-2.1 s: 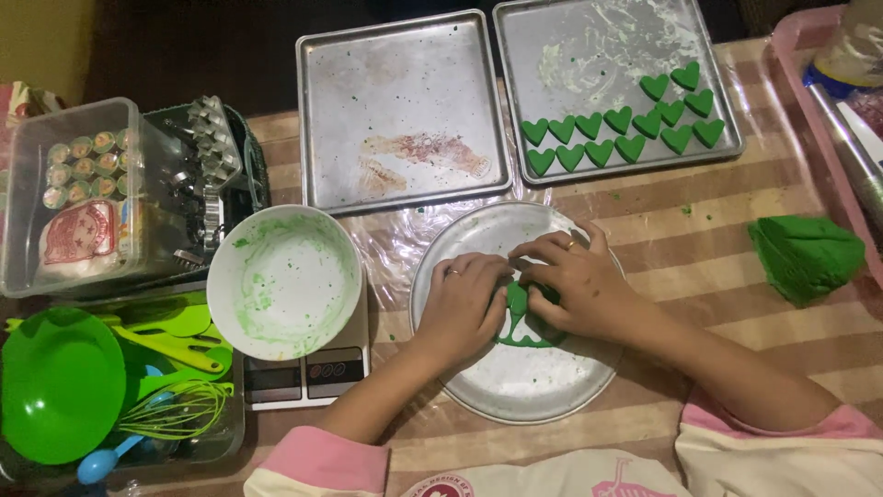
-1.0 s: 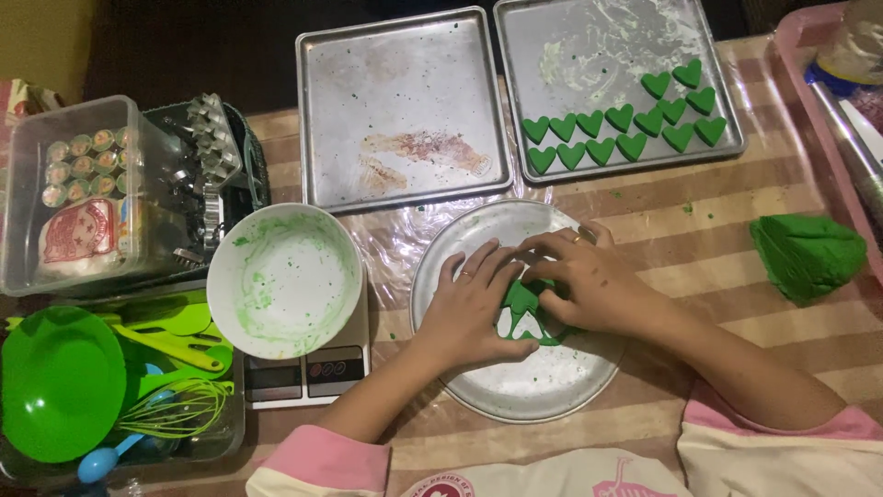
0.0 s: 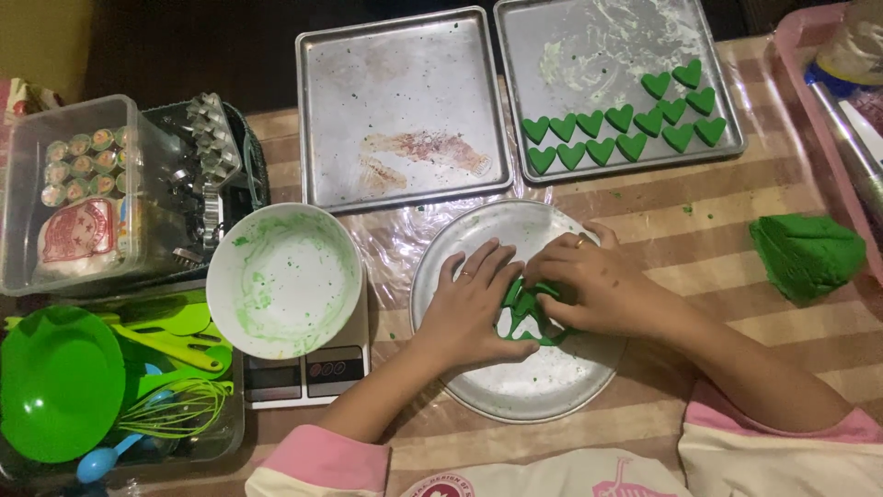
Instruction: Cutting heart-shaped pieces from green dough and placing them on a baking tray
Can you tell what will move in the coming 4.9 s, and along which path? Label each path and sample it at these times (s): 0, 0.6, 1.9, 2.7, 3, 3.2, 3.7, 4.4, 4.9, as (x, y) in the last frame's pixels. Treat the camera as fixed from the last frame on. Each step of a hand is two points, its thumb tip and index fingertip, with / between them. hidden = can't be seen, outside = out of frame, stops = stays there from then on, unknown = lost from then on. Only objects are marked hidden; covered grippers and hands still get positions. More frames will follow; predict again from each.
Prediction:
green dough heart: (526, 300) (529, 301) (504, 275) (500, 279) (500, 280) (500, 283) (500, 286) (495, 296) (503, 302)
left hand: (539, 348)/(521, 268) (537, 344)/(523, 270) (519, 296)/(504, 256) (512, 299)/(504, 270) (513, 300)/(504, 271) (514, 303)/(505, 271) (516, 305)/(505, 272) (519, 305)/(506, 276) (525, 313)/(511, 273)
right hand: (539, 302)/(529, 292) (533, 297)/(529, 289) (521, 277)/(511, 255) (515, 305)/(500, 280) (513, 305)/(501, 282) (512, 301)/(503, 284) (514, 304)/(509, 286) (513, 300)/(512, 291) (520, 276)/(523, 271)

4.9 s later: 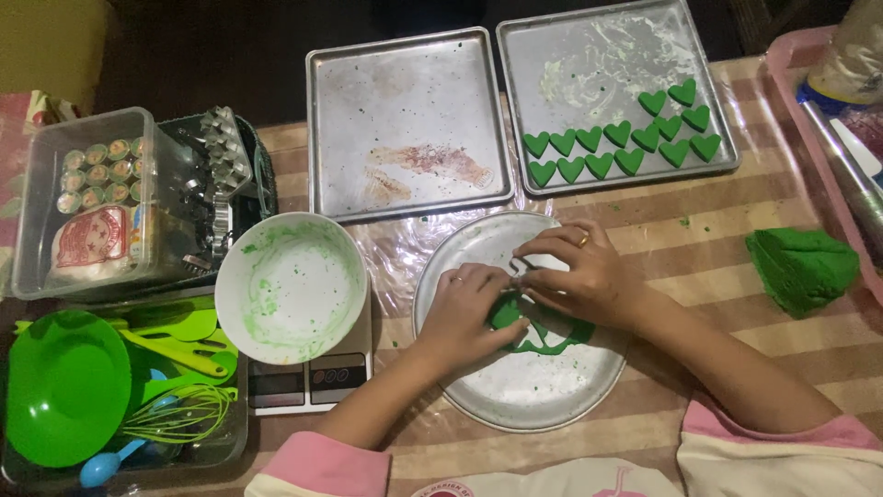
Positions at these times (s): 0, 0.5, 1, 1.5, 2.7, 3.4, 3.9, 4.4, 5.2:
green dough heart: (505, 312) (508, 320) (504, 326) (507, 298) (517, 284) (517, 281) (513, 284) (517, 276) (522, 283)
left hand: (526, 322)/(513, 283) (528, 326)/(517, 304) (535, 337)/(517, 317) (519, 307)/(503, 286) (513, 293)/(514, 269) (506, 289)/(509, 271) (511, 297)/(512, 278) (488, 279)/(505, 267) (513, 291)/(512, 278)
right hand: (522, 287)/(525, 282) (527, 276)/(528, 270) (522, 284)/(525, 275) (514, 321)/(512, 299) (519, 293)/(523, 284) (518, 295)/(520, 281) (519, 295)/(520, 284) (526, 278)/(528, 271) (522, 295)/(523, 283)

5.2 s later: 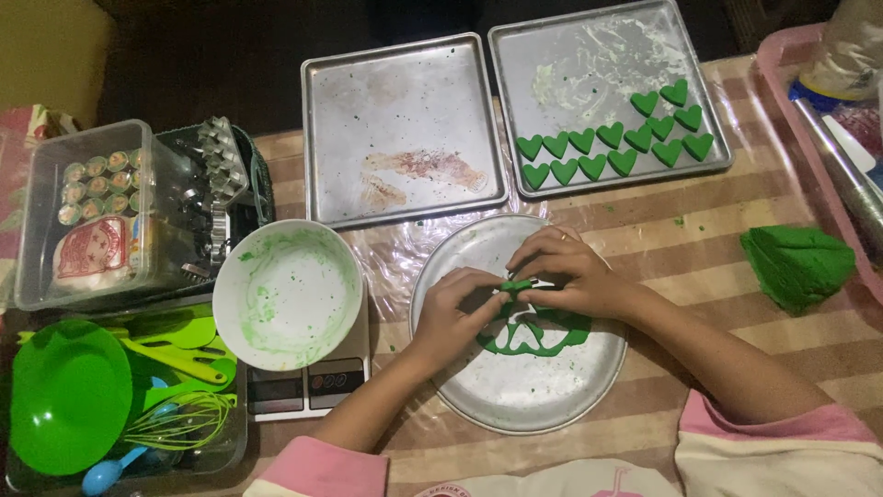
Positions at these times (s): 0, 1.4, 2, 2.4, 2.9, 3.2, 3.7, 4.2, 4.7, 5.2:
right hand: (516, 297)/(517, 285) (518, 294)/(517, 284) (526, 271)/(523, 271) (529, 271)/(530, 277) (515, 305)/(513, 287) (512, 297)/(514, 288) (514, 297)/(514, 288) (513, 302)/(513, 289) stops

